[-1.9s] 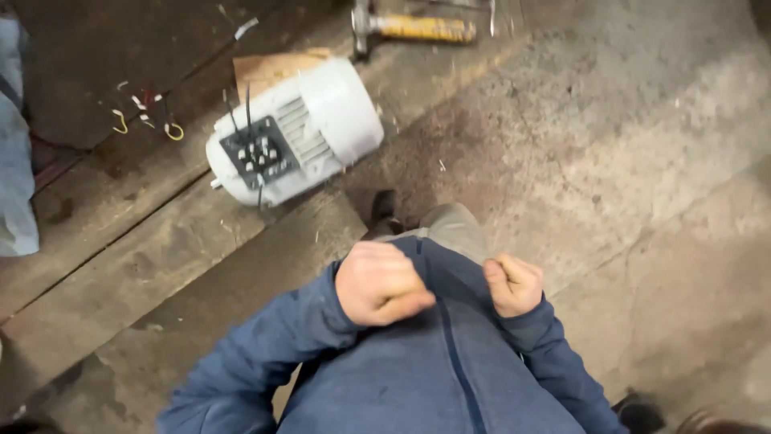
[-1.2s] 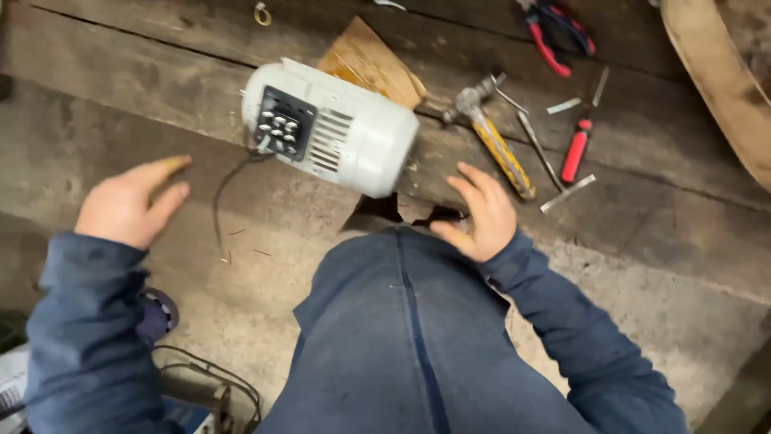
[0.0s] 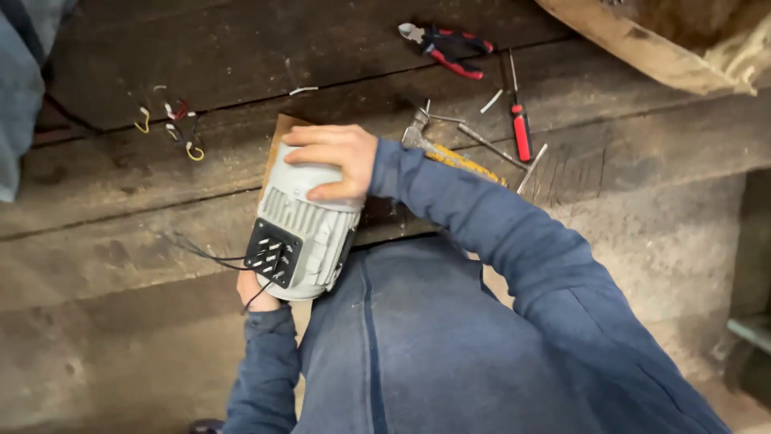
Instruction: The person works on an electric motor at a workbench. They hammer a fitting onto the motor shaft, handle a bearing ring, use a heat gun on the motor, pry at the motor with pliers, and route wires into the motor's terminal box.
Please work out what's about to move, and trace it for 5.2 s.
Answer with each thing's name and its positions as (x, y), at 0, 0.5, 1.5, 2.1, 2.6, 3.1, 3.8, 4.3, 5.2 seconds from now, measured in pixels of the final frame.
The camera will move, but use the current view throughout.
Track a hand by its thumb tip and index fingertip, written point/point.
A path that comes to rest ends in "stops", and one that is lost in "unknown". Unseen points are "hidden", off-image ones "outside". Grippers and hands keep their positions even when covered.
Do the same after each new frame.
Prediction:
light grey electric motor: (306, 217) (319, 188) (379, 197) (376, 199) (373, 199) (367, 168) (337, 199) (272, 193) (267, 213)
left hand: (268, 258)/(266, 243) (301, 275)/(284, 254) (372, 269)/(363, 219) (372, 265)/(363, 218) (369, 265)/(362, 219) (362, 266)/(356, 224) (321, 191)/(306, 160) (298, 159)/(268, 142) (300, 172)/(267, 151)
right hand: (314, 194)/(292, 156) (276, 141)/(264, 118) (402, 284)/(393, 284) (403, 284)/(391, 286) (398, 291)/(392, 290) (402, 274)/(396, 276) (505, 203)/(526, 210) (653, 84)/(675, 94) (604, 30)/(600, 28)

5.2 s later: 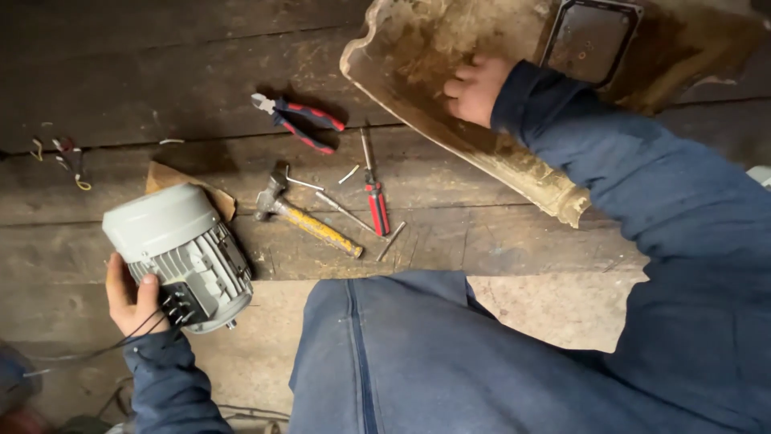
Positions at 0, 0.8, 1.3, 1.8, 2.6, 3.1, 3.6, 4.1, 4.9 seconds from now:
light grey electric motor: (178, 258) (149, 317) stops
small metal shaft key: hidden (238, 376) outside (210, 409) (197, 433) (199, 428) (206, 419) (220, 403) hidden
left hand: (150, 277)/(118, 256) (219, 408)/(180, 386) outside outside outside outside/(179, 432) outside/(189, 428) (181, 393)/(197, 394) outside/(192, 432)
right hand: (466, 107)/(463, 103) (250, 366)/(231, 374) outside/(192, 422) (205, 412)/(217, 402) (205, 424)/(222, 408) (218, 419)/(218, 411) (224, 407)/(224, 404) (219, 409)/(233, 406) outside/(218, 416)

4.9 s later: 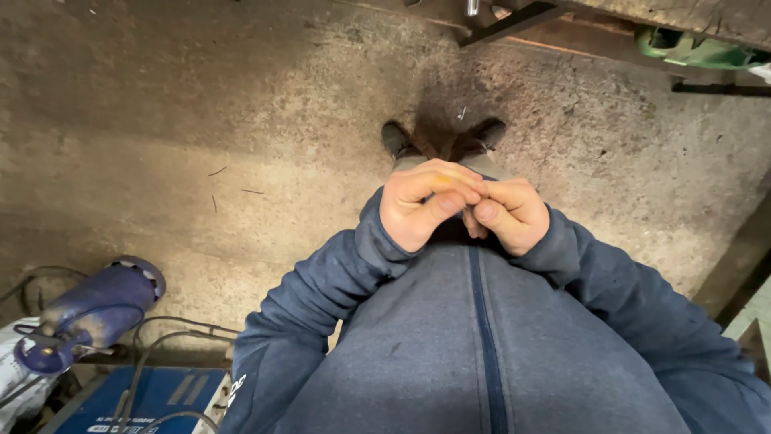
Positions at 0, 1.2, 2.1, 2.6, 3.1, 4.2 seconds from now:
small metal shaft key: hidden (450, 175) (463, 178) (476, 151) (492, 149) (522, 123)
left hand: (461, 199)/(470, 195) (450, 176)/(468, 170) (447, 169)/(460, 170) (466, 159)/(474, 157) (457, 152)/(469, 160) (495, 116)/(504, 116)
right hand: (481, 207)/(461, 207) (475, 206)/(486, 205) (466, 184)/(474, 172) (477, 167)/(488, 158) (495, 160)/(503, 151) (519, 129)/(528, 138)

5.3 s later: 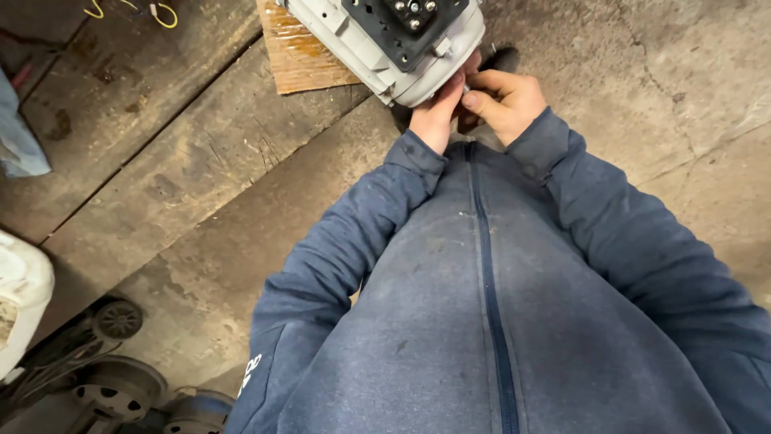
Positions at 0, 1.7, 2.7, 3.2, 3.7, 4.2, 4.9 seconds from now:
yellow-handled hammer: hidden hidden (544, 75) (546, 73) (543, 55) (539, 45) (531, 44)
left hand: (458, 78)/(468, 62) (473, 74)/(483, 70) (475, 58)/(479, 54) (473, 57)/(476, 56) (464, 68)/(481, 52) (475, 71)/(487, 47) (467, 65)/(495, 48)

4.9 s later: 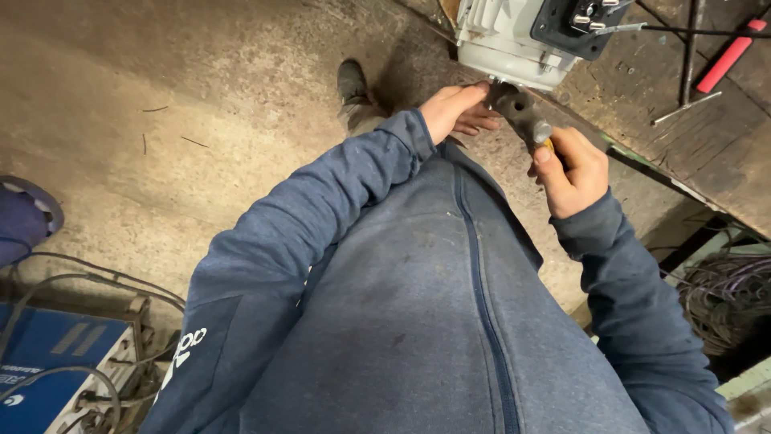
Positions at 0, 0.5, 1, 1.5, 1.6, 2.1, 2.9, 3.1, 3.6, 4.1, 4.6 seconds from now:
light grey electric motor: (530, 36) (530, 36) (530, 36) (530, 36) (530, 36) (530, 36) outside outside (666, 41) outside outside
yellow-handled hammer: (532, 125) (531, 125) (518, 132) (535, 122) (534, 121) (521, 147) (551, 172) (564, 167) (609, 74) (668, 20) (668, 20)
left hand: (481, 85)/(498, 101) (480, 82)/(498, 102) (477, 81)/(494, 110) (482, 80)/(499, 113) (482, 81)/(499, 111) (481, 85)/(490, 114) (505, 106)/(500, 116) (485, 98)/(473, 119) (445, 58)/(433, 82) (433, 100)/(436, 114) (586, 199)/(581, 218)
right hand: (539, 149)/(536, 142) (536, 147)/(535, 135) (532, 156)/(533, 140) (540, 148)/(536, 138) (539, 147)/(534, 140) (532, 169)/(531, 152) (554, 188)/(547, 183) (557, 179)/(557, 171) (595, 67)/(615, 63) (546, 139)/(512, 147) (597, 214)/(557, 221)

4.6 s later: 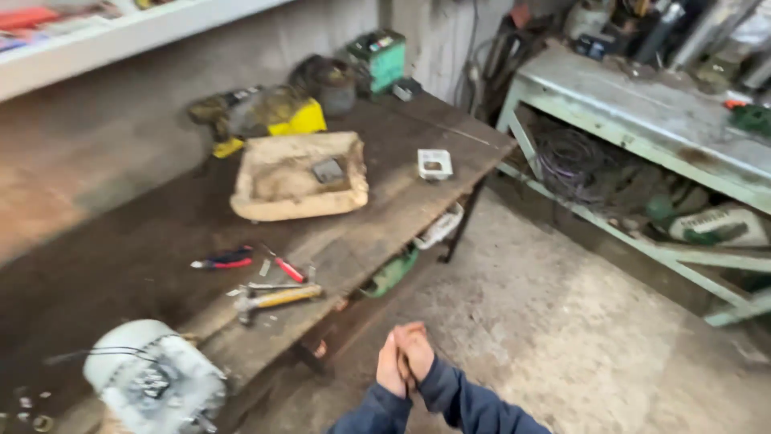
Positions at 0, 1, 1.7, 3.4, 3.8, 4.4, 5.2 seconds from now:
orange heat gun: hidden hidden outside hidden outside (471, 139) (461, 190)
left hand: (393, 331)/(417, 327) (552, 131)/(524, 104) outside outside outside (475, 167)/(447, 140) (431, 208)/(446, 194)
right hand: (402, 325)/(404, 357) (560, 151)/(540, 122) outside unknown

